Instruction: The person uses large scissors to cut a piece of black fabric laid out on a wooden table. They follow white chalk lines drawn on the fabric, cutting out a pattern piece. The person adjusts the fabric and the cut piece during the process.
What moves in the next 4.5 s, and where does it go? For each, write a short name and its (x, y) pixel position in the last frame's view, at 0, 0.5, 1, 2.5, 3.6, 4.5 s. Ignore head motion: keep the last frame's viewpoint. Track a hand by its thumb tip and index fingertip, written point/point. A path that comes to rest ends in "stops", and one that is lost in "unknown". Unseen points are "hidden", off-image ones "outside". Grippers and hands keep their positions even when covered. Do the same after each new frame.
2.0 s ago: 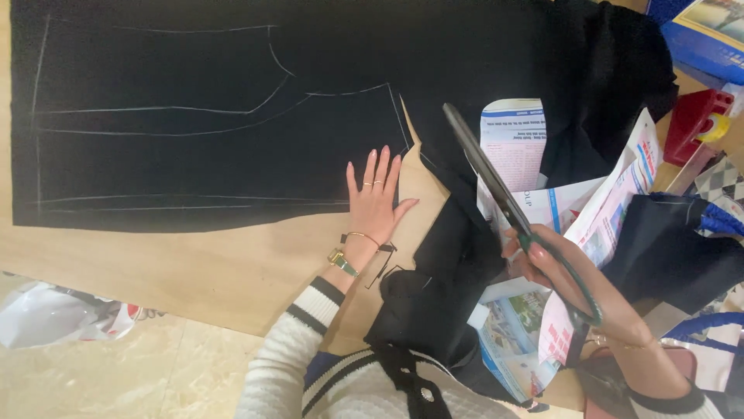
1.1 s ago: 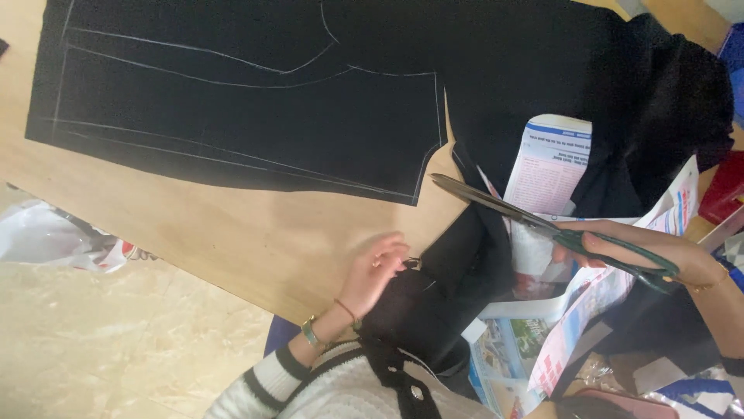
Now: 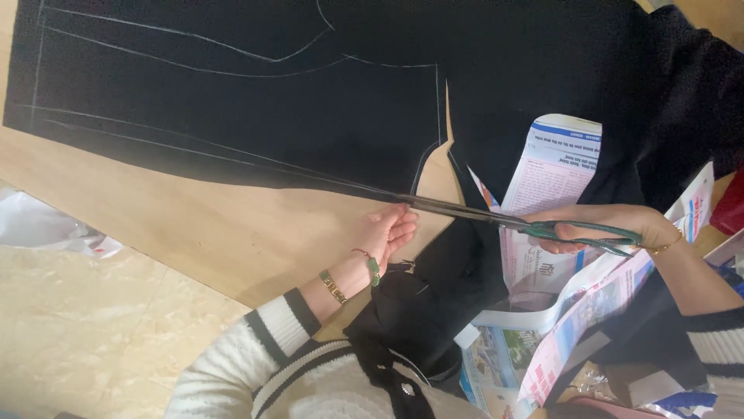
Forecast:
large green-handled scissors: (511, 222) (509, 220) (507, 223) (502, 225) (485, 221) (464, 218)
right hand: (557, 234)/(507, 247) (544, 235)/(492, 228) (531, 244)/(497, 223) (530, 236)/(493, 229) (513, 244)/(485, 230) (491, 240)/(463, 221)

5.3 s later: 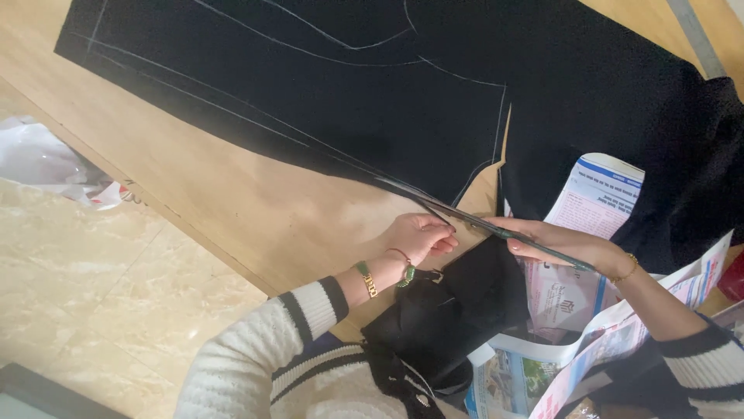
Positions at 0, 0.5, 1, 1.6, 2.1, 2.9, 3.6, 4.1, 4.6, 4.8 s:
large green-handled scissors: (482, 225) (481, 223) (462, 213) (425, 200) (399, 186) (349, 168) (327, 157) (303, 149) (296, 139) (293, 134)
black fabric offcut strip: (343, 171) (339, 170) (335, 166) (327, 164) (324, 163) (313, 153) (318, 153) (300, 150) stops
left hand: (454, 226)/(457, 232) (454, 228)/(456, 235) (453, 234)/(452, 233) (452, 236)/(452, 233) (452, 235)/(453, 235) (451, 238)/(454, 239) (452, 239)/(455, 240) (369, 238)/(377, 223) (268, 176)/(239, 132) (268, 175)/(240, 130)
right hand: (506, 249)/(476, 223) (501, 249)/(471, 224) (470, 228)/(461, 220) (426, 213)/(421, 223) (407, 197)/(399, 197) (352, 172)/(371, 201) (320, 161)/(332, 177) (299, 152)/(324, 181) (290, 146)/(313, 172) (275, 141)/(313, 152)

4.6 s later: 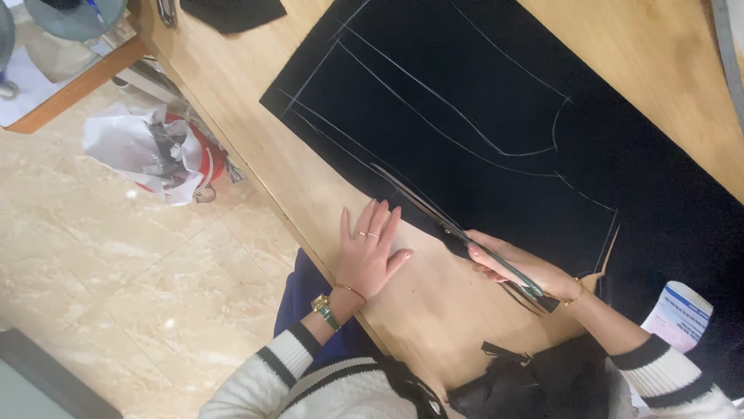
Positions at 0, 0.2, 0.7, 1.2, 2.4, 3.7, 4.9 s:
large green-handled scissors: (459, 233) (453, 225) (437, 207) (428, 198) (384, 165) (348, 148) outside
black fabric offcut strip: (418, 220) (418, 220) (418, 220) (418, 220) (418, 220) (418, 220) (395, 282)
left hand: (414, 251)/(400, 209) (413, 250)/(401, 208) (412, 248)/(400, 206) (410, 250)/(398, 208) (406, 253)/(396, 210) (406, 253)/(396, 210) (369, 332)/(374, 314)
right hand: (463, 243)/(460, 260) (451, 236)/(455, 238) (442, 215)/(436, 227) (427, 203)/(428, 223) (378, 168)/(382, 183) (340, 157)/(355, 176) outside

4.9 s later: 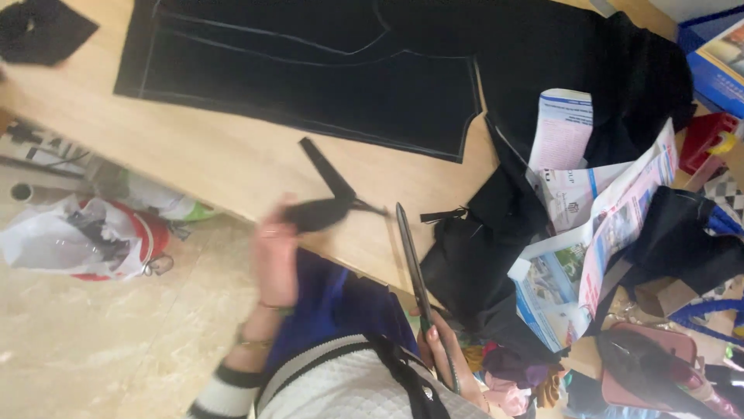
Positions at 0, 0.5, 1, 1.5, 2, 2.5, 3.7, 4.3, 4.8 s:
large green-handled scissors: (423, 303) (314, 302) (185, 291) (196, 221) (228, 187) (213, 178) (165, 160) (99, 172) (75, 140)
black fabric offcut strip: (325, 204) (38, 301) (2, 247) (64, 206) (64, 206) (64, 206) (64, 206) (64, 206) hidden
left hand: (298, 232)/(292, 213) (3, 318)/outside outside (78, 146)/(89, 142) (189, 95)/(194, 93) (237, 133)/(247, 130) (193, 96)/(204, 94) (100, 56)/(116, 59) (117, 62)/(126, 75)
right hand: (428, 328)/(406, 315) (317, 324)/(309, 317) (179, 312)/(184, 301) (180, 243)/(198, 232) (201, 200)/(234, 200) (164, 184)/(209, 199) (111, 173)/(170, 174) (81, 181)/(98, 187) (75, 142)/(66, 152)

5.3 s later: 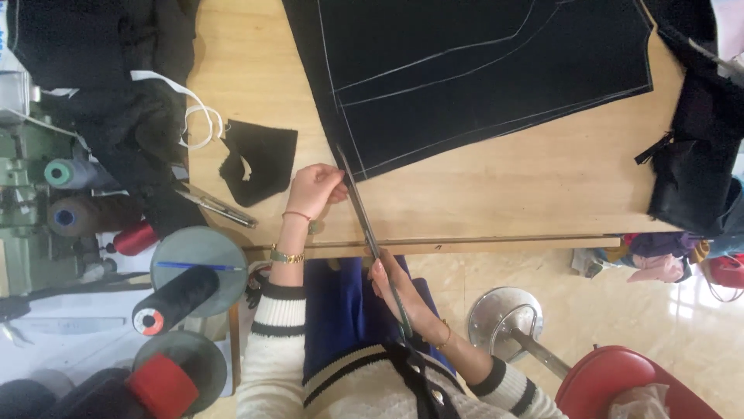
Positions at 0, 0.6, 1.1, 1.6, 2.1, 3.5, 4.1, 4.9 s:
large green-handled scissors: (374, 247) (371, 241) (370, 241) (363, 223) (362, 215) (361, 209) (360, 205) (613, 271)
left hand: (345, 174)/(346, 177) (345, 176)/(346, 180) (343, 177)/(345, 181) (342, 179)/(344, 183) (342, 180)/(344, 183) (341, 181)/(344, 184) (341, 180)/(343, 183) (466, 181)/(462, 180)
right hand: (375, 254)/(361, 270) (376, 249)/(358, 253) (372, 244)/(358, 259) (365, 219)/(351, 236) (363, 215)/(353, 232) (360, 206)/(350, 224) (361, 204)/(352, 223) (627, 276)/(589, 272)

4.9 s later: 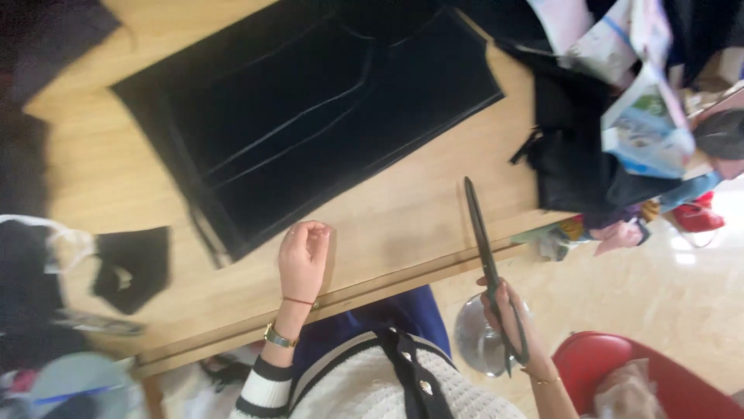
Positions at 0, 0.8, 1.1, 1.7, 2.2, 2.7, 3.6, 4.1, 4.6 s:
large green-handled scissors: (493, 279) (577, 177) (584, 157) (628, 127) (643, 47) outside outside outside outside
left hand: (325, 232)/(324, 231) (450, 185)/(446, 179) (457, 156)/(455, 144) (487, 85)/(493, 79) (470, 51)/(467, 45) (466, 28)/(453, 22) (472, 32)/(452, 12) stops
right hand: (501, 283)/(477, 284) (587, 175)/(561, 183) (593, 145)/(563, 178) (647, 129)/(616, 128) (684, 45)/(631, 53) outside outside outside outside

